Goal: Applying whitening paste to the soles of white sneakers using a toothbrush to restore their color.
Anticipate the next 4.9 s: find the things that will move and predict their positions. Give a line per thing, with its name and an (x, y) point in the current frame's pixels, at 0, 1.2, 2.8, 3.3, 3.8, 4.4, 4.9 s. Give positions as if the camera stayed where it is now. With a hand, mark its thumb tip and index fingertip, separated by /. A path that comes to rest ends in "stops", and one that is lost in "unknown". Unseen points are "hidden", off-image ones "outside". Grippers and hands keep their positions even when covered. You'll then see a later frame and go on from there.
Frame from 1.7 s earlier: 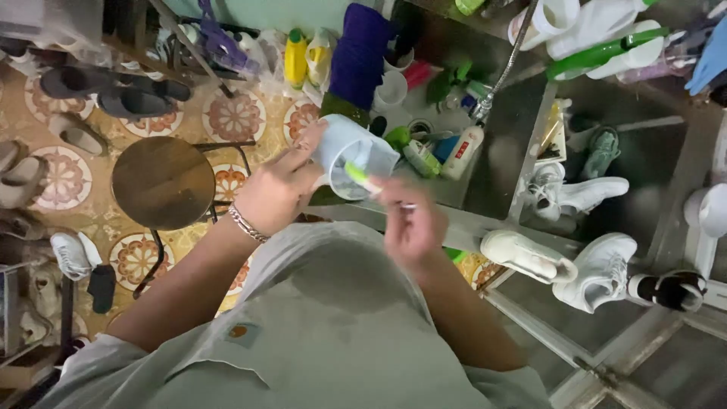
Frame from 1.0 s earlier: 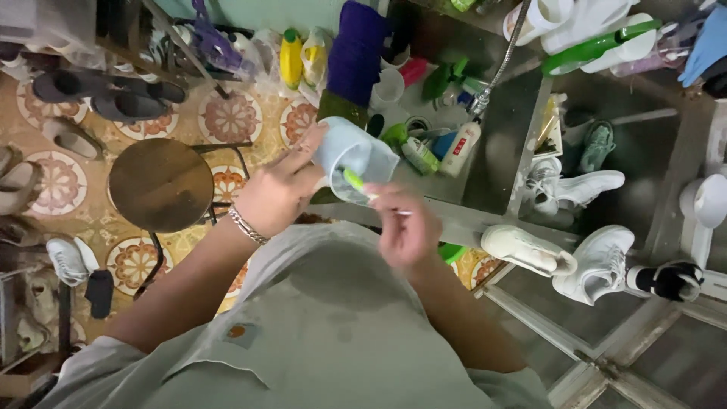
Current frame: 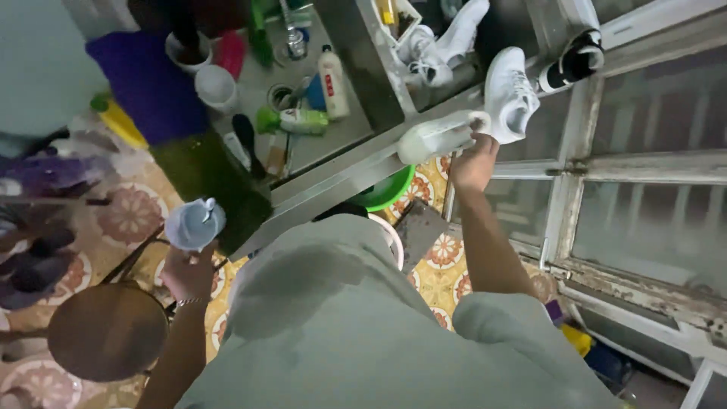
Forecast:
green toothbrush: (208, 210) (208, 210) (208, 210) (208, 210) (206, 222) (205, 191) (171, 252)
white leather sneaker: (509, 95) (569, 0) hidden outside outside outside outside
cream canvas shoe: (441, 136) (441, 136) (393, 117) (233, 159) (167, 219) stops
left hand: (215, 245)/(195, 249) (217, 266)/(146, 241) unknown
right hand: (467, 155)/(474, 135) (561, 61)/(573, 50) (404, 132)/(404, 136) (254, 138)/(251, 124) (204, 225)/(201, 221) (237, 203)/(208, 191) (172, 263)/(160, 257)

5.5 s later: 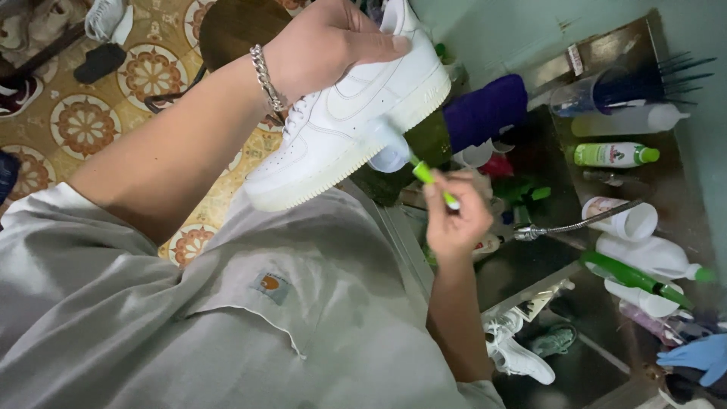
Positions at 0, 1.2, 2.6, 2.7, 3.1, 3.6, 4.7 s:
green toothbrush: (418, 167) (397, 189) (447, 149) (416, 162) (385, 158) (450, 160) (448, 186)
white leather sneaker: (352, 119) (350, 125) (320, 112) (308, 106) (292, 105) (320, 112) (369, 141)
left hand: (409, 45)/(331, 54) (406, 59)/(330, 60) (361, 50)/(294, 50) (346, 46)/(281, 46) (327, 47)/(264, 54) (360, 56)/(315, 69) (432, 85)/(355, 77)
right hand: (429, 186)/(433, 183) (421, 198)/(424, 199) (452, 169)/(455, 165) (424, 172)/(428, 168) (391, 163)/(397, 171) (461, 179)/(459, 172) (460, 206)/(460, 209)

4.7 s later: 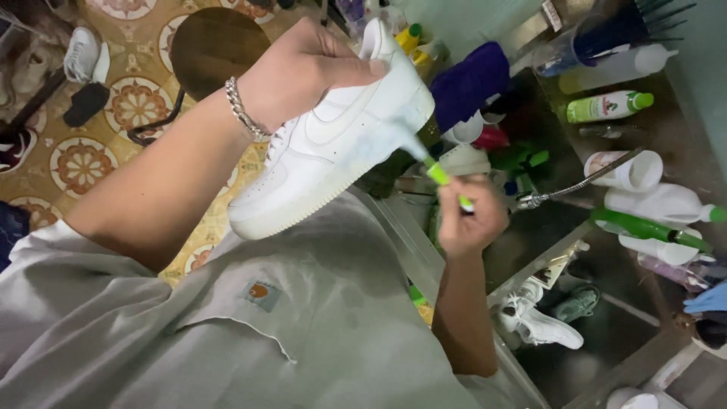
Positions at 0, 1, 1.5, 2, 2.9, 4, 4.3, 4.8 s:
green toothbrush: (433, 168) (399, 184) (417, 145) (375, 147) (409, 176) (392, 186) (377, 202) (413, 165)
white leather sneaker: (335, 139) (331, 115) (297, 104) (270, 109) (351, 110) (343, 100) (342, 102) (339, 109)
left hand: (388, 70)/(308, 76) (373, 25)/(297, 51) (279, 22)/(305, 11) (265, 20)/(243, 22) (365, 14)/(354, 19) (334, 16)/outside (329, 19)/(359, 6) (385, 28)/(323, 32)
right hand: (445, 188)/(446, 190) (420, 198)/(422, 202) (424, 166)/(427, 162) (383, 156)/(387, 159) (419, 189)/(420, 184) (405, 197)/(407, 204) (397, 206)/(397, 216) (423, 185)/(425, 183)

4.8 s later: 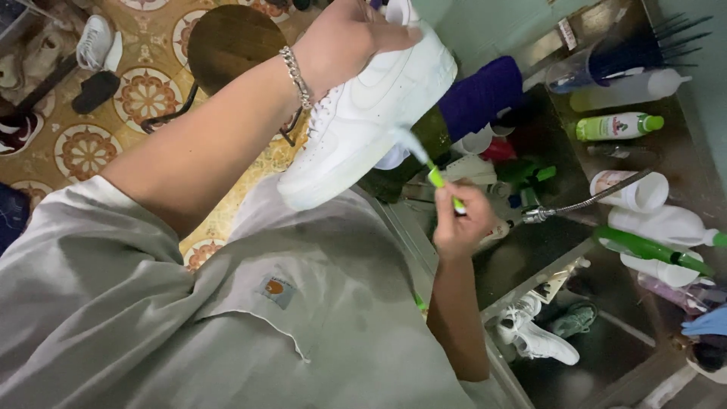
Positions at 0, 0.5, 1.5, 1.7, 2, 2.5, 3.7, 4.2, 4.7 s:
green toothbrush: (432, 173) (467, 146) (427, 157) (436, 171) (443, 168) (435, 179) (445, 187) (421, 200) (433, 163)
white leather sneaker: (366, 114) (339, 107) (307, 70) (346, 78) (385, 100) (392, 106) (390, 110) (384, 102) (364, 90)
left hand: (418, 37)/(358, 38) (384, 41)/(323, 61) (309, 41)/(309, 56) (351, 51)/(348, 68) (408, 61)/(383, 88) (417, 54)/(391, 97) (409, 58)/(382, 93) (371, 86)/(355, 105) (335, 80)/(330, 95)
right hand: (441, 193)/(442, 192) (469, 172)/(469, 168) (439, 173)/(439, 170) (447, 190)/(447, 184) (453, 190)/(455, 188) (449, 199)/(455, 206) (457, 209)/(455, 211) (441, 213)/(443, 210) (445, 185)/(450, 185)

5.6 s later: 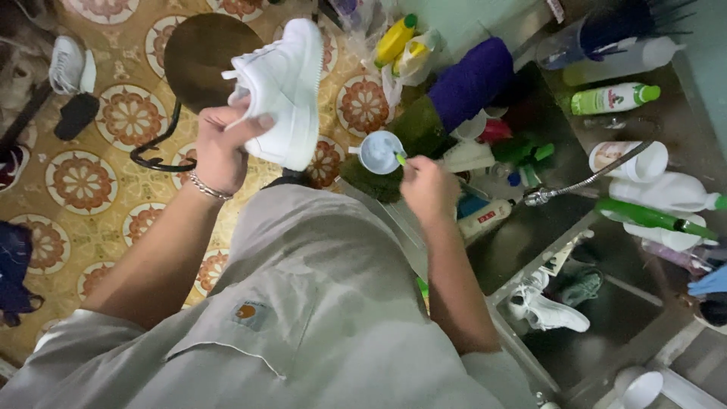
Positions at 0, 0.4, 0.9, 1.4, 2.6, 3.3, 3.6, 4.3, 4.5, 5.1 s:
green toothbrush: (400, 159) (441, 192) (425, 233) (478, 196) (442, 153) (412, 162) (474, 173) (522, 191) (528, 191) (528, 188)
white leather sneaker: (282, 97) (381, 109) (457, 136) (447, 146) (316, 106) (296, 112) (355, 124) (433, 174) (434, 177) (433, 164)
left hand: (275, 124)/(268, 134) (335, 158)/(316, 164) (394, 197)/(339, 185) (379, 208)/(322, 191) (274, 117)/(275, 127) (281, 133)/(256, 122) (319, 134)/(289, 118) (376, 183)/(339, 162) (376, 184)/(336, 163) (381, 176)/(337, 159)
right hand: (409, 170)/(409, 170) (451, 208)/(453, 199) (451, 236)/(452, 239) (487, 217)/(484, 215) (453, 170)/(452, 173) (425, 171)/(424, 169) (486, 190)/(482, 187) (534, 209)/(532, 214) (536, 212)/(537, 216) (533, 210)/(538, 210)

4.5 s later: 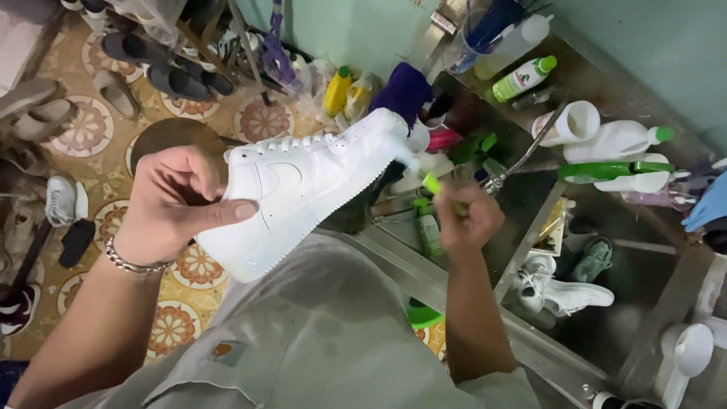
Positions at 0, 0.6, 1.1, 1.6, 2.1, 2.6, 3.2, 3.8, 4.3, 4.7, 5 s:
green toothbrush: (427, 178) (421, 176) (384, 194) (354, 206) (338, 221) (340, 201) (326, 193) (368, 186) (400, 178) (432, 172) (416, 184)
white leather sneaker: (304, 191) (296, 180) (284, 174) (275, 156) (260, 154) (237, 159) (200, 182) (213, 129) (219, 39) outside (260, 85)
left hand: (251, 211)/(202, 203) (252, 203)/(200, 200) (246, 194)/(196, 196) (244, 183)/(197, 194) (240, 169)/(197, 186) (218, 158)/(189, 173) (211, 212)/(175, 156) (233, 166)/(161, 105) (243, 120)/(236, 78) outside outside
right hand: (439, 195)/(444, 198) (432, 194)/(437, 192) (399, 202)/(406, 205) (378, 210)/(381, 216) (361, 225)/(361, 233) (359, 202)/(364, 205) (337, 200)/(341, 205) (387, 192)/(398, 206) (413, 196)/(414, 211) (436, 198)/(425, 182) (420, 205)/(420, 198)

